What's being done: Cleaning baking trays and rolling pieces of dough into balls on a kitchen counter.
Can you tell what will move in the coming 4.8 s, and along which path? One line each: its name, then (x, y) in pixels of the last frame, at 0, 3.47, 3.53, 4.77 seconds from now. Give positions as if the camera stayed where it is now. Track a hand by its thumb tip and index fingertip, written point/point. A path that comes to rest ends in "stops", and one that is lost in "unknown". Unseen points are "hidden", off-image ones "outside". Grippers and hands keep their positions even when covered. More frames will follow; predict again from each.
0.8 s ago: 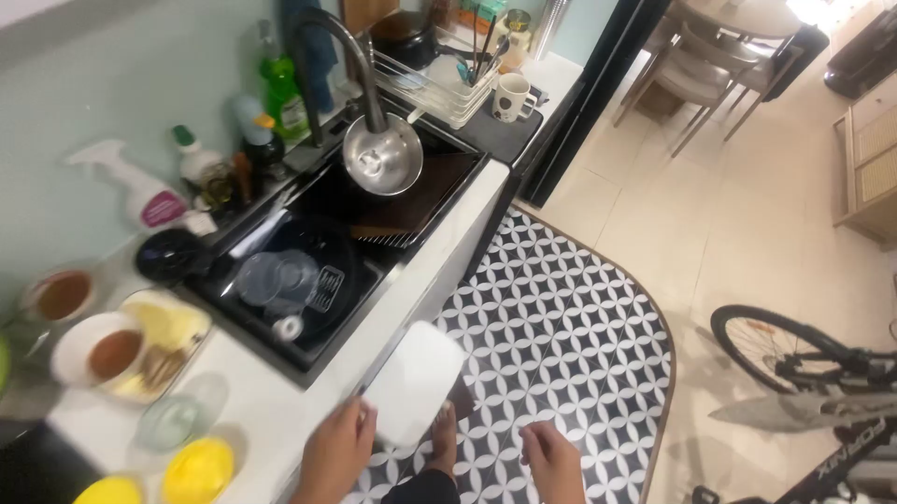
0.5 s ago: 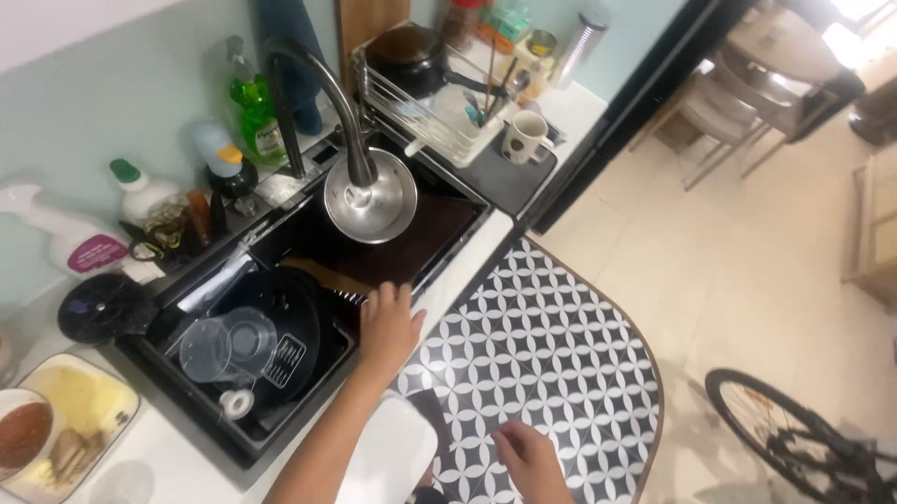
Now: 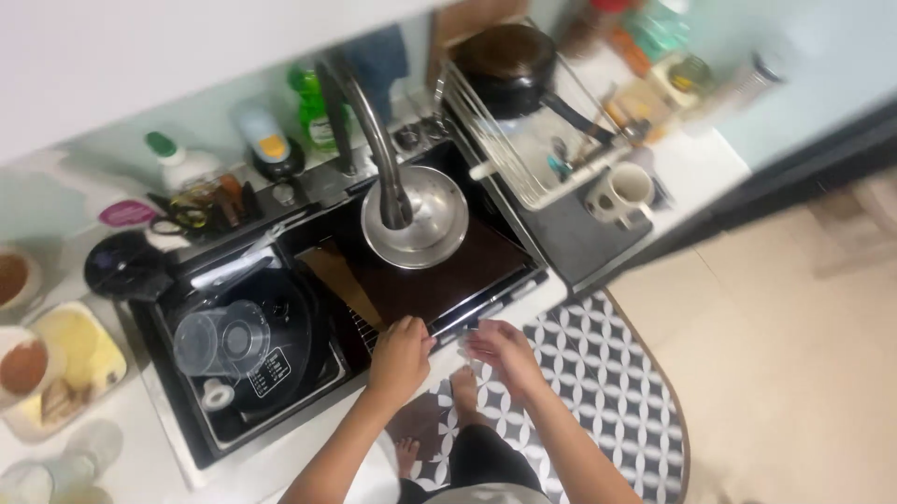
black baking tray: (428, 266) (538, 332) (523, 330) (482, 281)
stainless steel mixing bowl: (415, 217) outside outside (98, 491)
left hand: (432, 340)/(422, 341) outside outside (343, 240)/(335, 225)
right hand: (484, 329)/(480, 324) (633, 371)/(610, 340) (620, 367)/(599, 350) (542, 314)/(540, 315)

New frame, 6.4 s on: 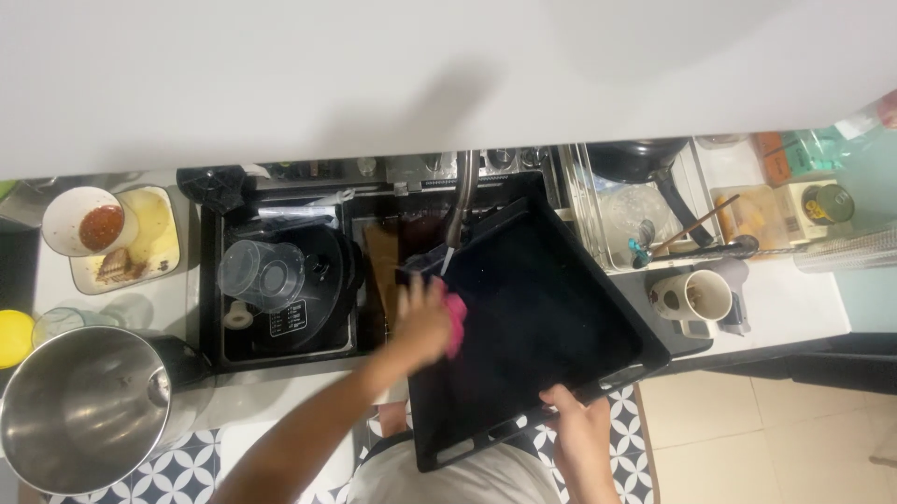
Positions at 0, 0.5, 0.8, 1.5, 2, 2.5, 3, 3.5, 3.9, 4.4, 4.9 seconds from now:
black baking tray: (526, 329) (515, 329) (507, 331) (498, 352) (477, 346) (472, 344) (480, 344) (474, 332) stops
pink cleaning cloth: (453, 322) (463, 280) (456, 285) (463, 259) (467, 243) (517, 277) (471, 277) (546, 346) (543, 293) (550, 326) (553, 360)
left hand: (434, 333)/(437, 316) (471, 294)/(473, 295) (466, 292)/(458, 270) (485, 225)/(482, 208) (457, 250)/(452, 228) (522, 307)/(527, 298) (478, 308)/(480, 293) (525, 343)/(547, 327) (546, 316)/(559, 304) (567, 324)/(566, 312) (515, 377)/(550, 357)
right hand: (550, 390)/(552, 383) (542, 392)/(546, 388) (536, 391)/(539, 387) (530, 411)/(535, 392) (512, 409)/(518, 395) (516, 400)/(516, 395) (525, 395)/(525, 387) (519, 390)/(527, 377) (519, 393)/(525, 383) (519, 398)/(522, 391) (517, 401)/(518, 397)

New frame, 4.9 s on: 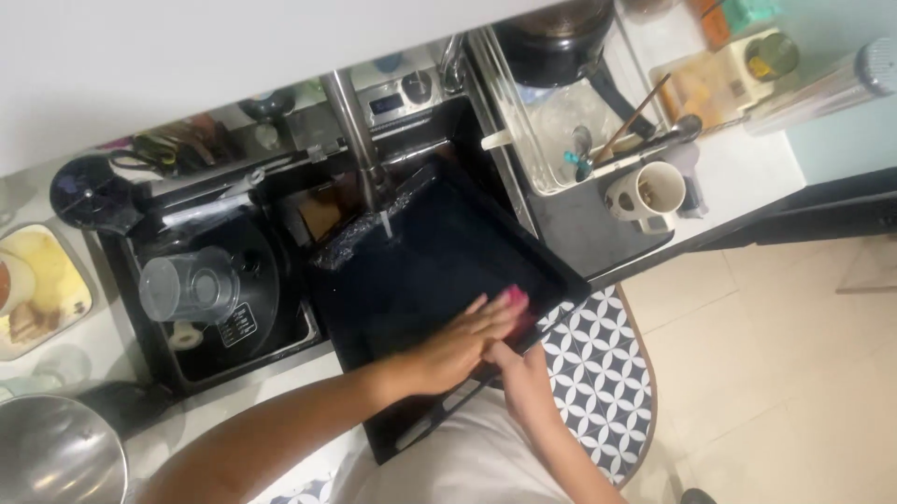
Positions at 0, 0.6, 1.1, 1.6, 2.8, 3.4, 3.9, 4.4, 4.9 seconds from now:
black baking tray: (432, 291) (444, 301) (445, 299) (438, 288) (434, 283) (442, 286) (451, 281) (440, 280) (439, 276)
pink cleaning cloth: (513, 305) (421, 265) (392, 203) (421, 379) (473, 328) (407, 366) (404, 364) (440, 359) (463, 331)
left hand: (479, 332)/(509, 304) (426, 282)/(423, 258) (385, 197)/(393, 193) (420, 380)/(409, 382) (456, 328)/(458, 327) (383, 363)/(387, 358) (388, 358)/(386, 357) (431, 357)/(426, 355) (444, 346)/(443, 346)

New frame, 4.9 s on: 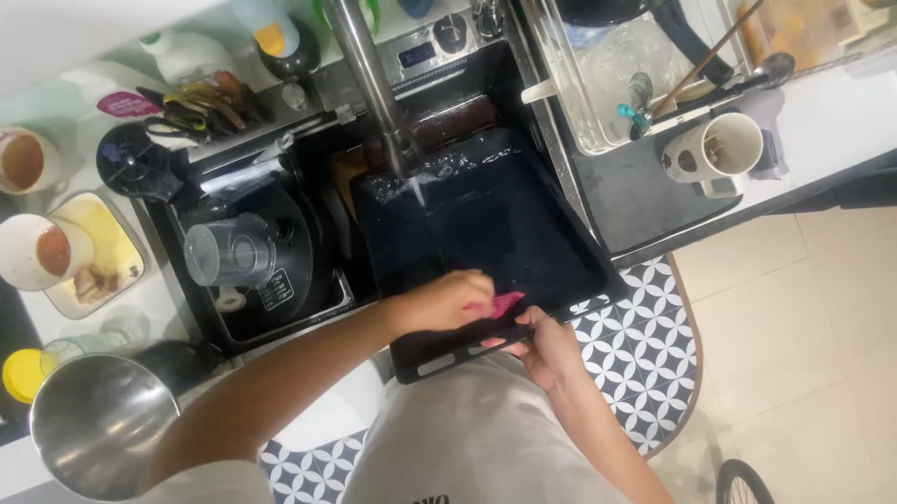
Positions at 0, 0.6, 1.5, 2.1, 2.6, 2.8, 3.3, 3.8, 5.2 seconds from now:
black baking tray: (474, 245) (482, 250) (495, 272) (504, 281) (500, 279) (506, 284) (503, 282) (512, 278) (492, 267)
pink cleaning cloth: (498, 304) (488, 318) (521, 167) (471, 154) (427, 177) (481, 158) (428, 186) (465, 154) (583, 317)
left hand: (478, 318)/(476, 319) (487, 330)/(488, 325) (520, 189)/(530, 181) (472, 159)/(469, 153) (424, 188)/(424, 177) (481, 161)/(478, 160) (428, 202)/(430, 178) (453, 178)/(459, 155) (680, 312)/(633, 288)
right hand: (523, 314)/(517, 320) (528, 314)/(521, 320) (536, 321)/(531, 321) (552, 341)/(554, 332) (549, 339)/(548, 339) (548, 340)/(544, 341) (557, 346)/(559, 335) (556, 346)/(556, 343) (522, 351)/(529, 318)

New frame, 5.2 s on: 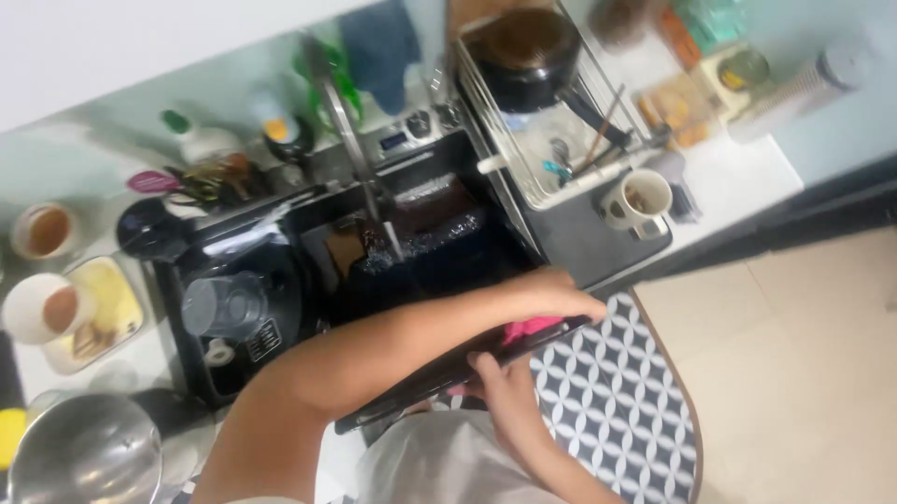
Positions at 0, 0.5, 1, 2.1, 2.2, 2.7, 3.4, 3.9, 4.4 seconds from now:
black baking tray: (448, 287) (475, 270) (439, 305) (467, 324) (469, 322) (464, 322) (401, 225) (439, 247) (454, 336)
pink cleaning cloth: (530, 329) (408, 328) (266, 325) (351, 215) (351, 206) (433, 305) hidden hidden (201, 360)
left hand: (601, 312)/(569, 303) (438, 326)/(440, 318) (332, 399)/(344, 388) (347, 195)/(341, 193) (338, 189)/(340, 186) (502, 275)/(478, 293) (418, 217)/(416, 210) (419, 254)/(427, 239) (351, 466)/(328, 449)
right hand: (476, 355)/(483, 332) (513, 269)/(471, 284) (536, 267)/(502, 278) (521, 385)/(518, 367) (519, 390)/(514, 372) (484, 364)/(495, 343) (515, 264)/(475, 286) (531, 218)/(491, 260) (521, 336)/(513, 346)

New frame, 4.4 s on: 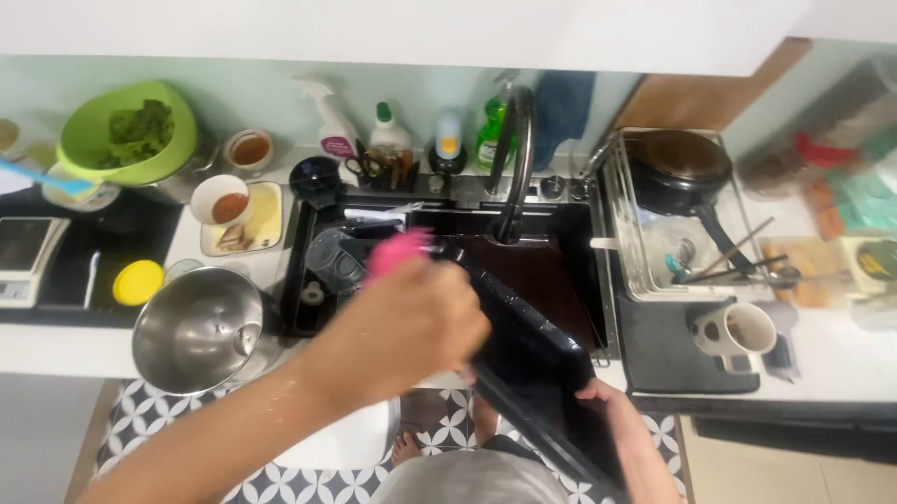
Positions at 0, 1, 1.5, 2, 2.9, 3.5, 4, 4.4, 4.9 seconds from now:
black baking tray: (519, 364) (433, 387) (505, 346) (596, 328) (535, 365) (531, 373) (530, 362) (514, 375) (474, 401)
pink cleaning cloth: (398, 255) (294, 391) (361, 378) (488, 341) (572, 428) (518, 392) (607, 392) (529, 273) (496, 351)
left hand: (455, 384)/(450, 360) (318, 356)/(318, 353) (425, 326)/(445, 289) (554, 366)/(600, 311) (563, 437)/(580, 424) (517, 376)/(539, 361) (591, 379)/(620, 368) (527, 267)/(528, 266) (524, 311)/(517, 344)
right hand: (581, 391)/(568, 398) (530, 466)/(531, 470) (508, 454)/(491, 458) (459, 326)/(435, 319) (608, 440)/(572, 419) (579, 442)/(556, 440) (551, 443)/(562, 437) (542, 446)/(552, 433) unknown

